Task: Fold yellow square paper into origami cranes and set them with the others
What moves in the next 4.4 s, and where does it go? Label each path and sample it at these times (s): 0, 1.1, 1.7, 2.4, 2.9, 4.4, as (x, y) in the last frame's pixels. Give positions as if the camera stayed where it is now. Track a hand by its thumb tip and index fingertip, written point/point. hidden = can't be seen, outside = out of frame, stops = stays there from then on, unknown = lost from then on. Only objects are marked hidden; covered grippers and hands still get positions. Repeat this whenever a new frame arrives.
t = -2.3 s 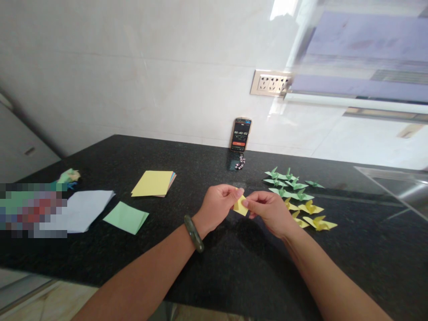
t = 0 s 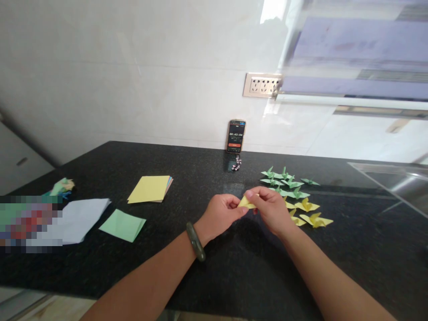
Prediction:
folded yellow origami paper: (246, 203) (243, 202) (243, 205) (241, 206) (240, 202) (240, 196)
left hand: (251, 209)/(246, 213) (243, 198)/(239, 194) (240, 194)/(241, 195) (241, 198)/(240, 202) (245, 198)/(244, 200) (239, 192)/(236, 203)
right hand: (246, 192)/(246, 200) (245, 197)/(245, 199) (249, 199)/(245, 201) (243, 199)/(244, 205) (245, 198)/(245, 204) (248, 194)/(243, 190)

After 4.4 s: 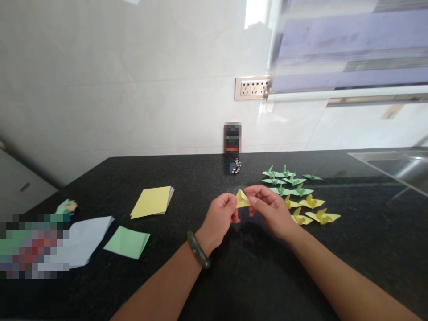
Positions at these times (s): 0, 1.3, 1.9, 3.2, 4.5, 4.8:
folded yellow origami paper: (241, 200) (244, 205) (246, 208) (242, 205) (242, 195) (239, 193)
left hand: (241, 197)/(239, 207) (245, 202)/(242, 197) (241, 198)/(244, 199) (247, 202)/(247, 205) (233, 190)/(232, 187) (242, 198)/(243, 199)
right hand: (250, 198)/(245, 193) (247, 203)/(245, 198) (250, 202)/(251, 203) (247, 200)/(247, 204) (244, 199)/(248, 205) (244, 200)/(244, 205)

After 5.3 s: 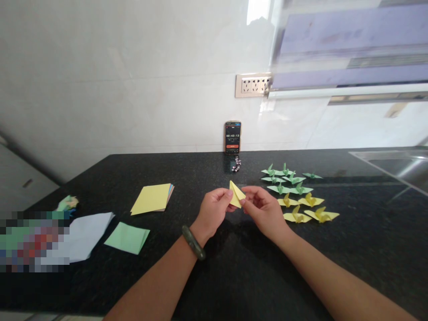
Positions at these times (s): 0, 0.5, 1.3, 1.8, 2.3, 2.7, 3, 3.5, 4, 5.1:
right hand: (241, 200)/(242, 189) (244, 196)/(245, 206) (251, 193)/(250, 190) (253, 193)/(250, 192) (252, 193)/(249, 194) (252, 192)/(251, 193) (251, 193)/(249, 194) (247, 199)/(244, 199) (244, 208)/(237, 210) (247, 193)/(247, 198)

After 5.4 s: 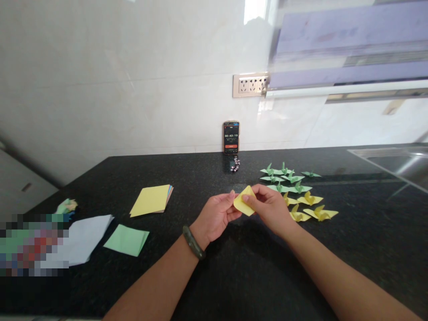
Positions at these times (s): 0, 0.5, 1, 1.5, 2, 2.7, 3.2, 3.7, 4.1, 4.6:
folded yellow origami paper: (244, 202) (247, 202) (248, 203) (244, 198) (246, 204) (246, 208) (246, 210) (248, 209) (242, 196) (232, 199)
left hand: (235, 192)/(244, 198) (236, 193)/(245, 197) (241, 197)/(248, 196) (238, 194)/(243, 194) (241, 195)/(246, 196) (245, 203)/(248, 201) (245, 201)/(247, 200) (249, 203)/(251, 201) (247, 202)/(237, 188) (233, 191)/(233, 188)
right hand: (243, 197)/(246, 199) (242, 197)/(247, 200) (241, 201)/(246, 199) (239, 207)/(241, 193) (244, 195)/(245, 196) (248, 191)/(245, 196) (246, 192)/(243, 197) (247, 191)/(247, 199) (250, 188)/(251, 192) (235, 208)/(240, 212)

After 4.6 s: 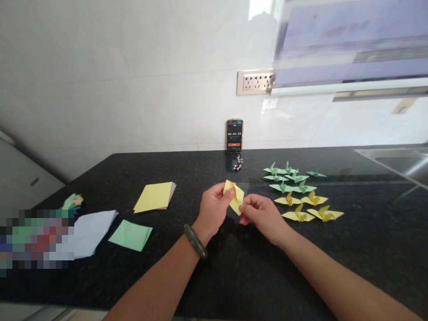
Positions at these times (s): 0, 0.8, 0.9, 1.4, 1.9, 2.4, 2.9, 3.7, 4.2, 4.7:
folded yellow origami paper: (235, 197) (236, 202) (235, 202) (234, 204) (235, 205) (232, 207) (233, 208) stops
left hand: (237, 189)/(236, 187) (237, 191)/(240, 200) (235, 190)/(238, 198) (232, 187)/(233, 200) (236, 187)/(236, 190) (234, 188)/(233, 194) (229, 181)/(236, 193) (238, 192)/(236, 197) (241, 193)/(239, 199) (238, 190)/(245, 195)
right hand: (238, 206)/(243, 211) (240, 201)/(242, 192) (241, 202)/(238, 192) (242, 205)/(232, 189) (241, 206)/(231, 191) (241, 208)/(230, 193) (239, 208)/(233, 200) (239, 208)/(235, 204) stops

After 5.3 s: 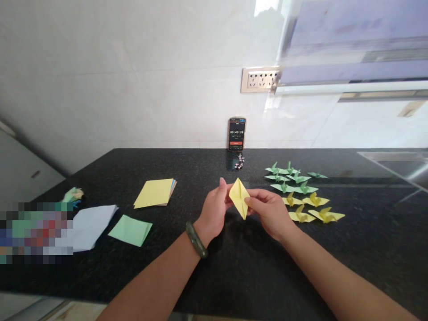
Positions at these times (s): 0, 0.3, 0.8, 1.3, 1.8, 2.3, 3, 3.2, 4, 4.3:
folded yellow origami paper: (239, 198) (246, 195) (248, 199) (249, 199) (248, 201) (245, 198) (248, 197) (247, 198) (244, 204) (247, 211)
left hand: (225, 178)/(242, 188) (239, 188)/(245, 192) (242, 193)/(247, 194) (248, 196)/(246, 193) (243, 193)/(247, 196) (241, 189)/(242, 193) (245, 192)/(247, 196) (243, 190)/(244, 198) (247, 194)/(248, 201) (252, 200)/(250, 208)
right hand: (245, 199)/(242, 195) (248, 193)/(248, 194) (243, 198)/(249, 198) (248, 192)/(246, 197) (248, 193)/(243, 198) (249, 190)/(251, 195) (250, 190)/(252, 194) (250, 190)/(251, 195) (248, 195)/(249, 200) (247, 195)/(247, 197)

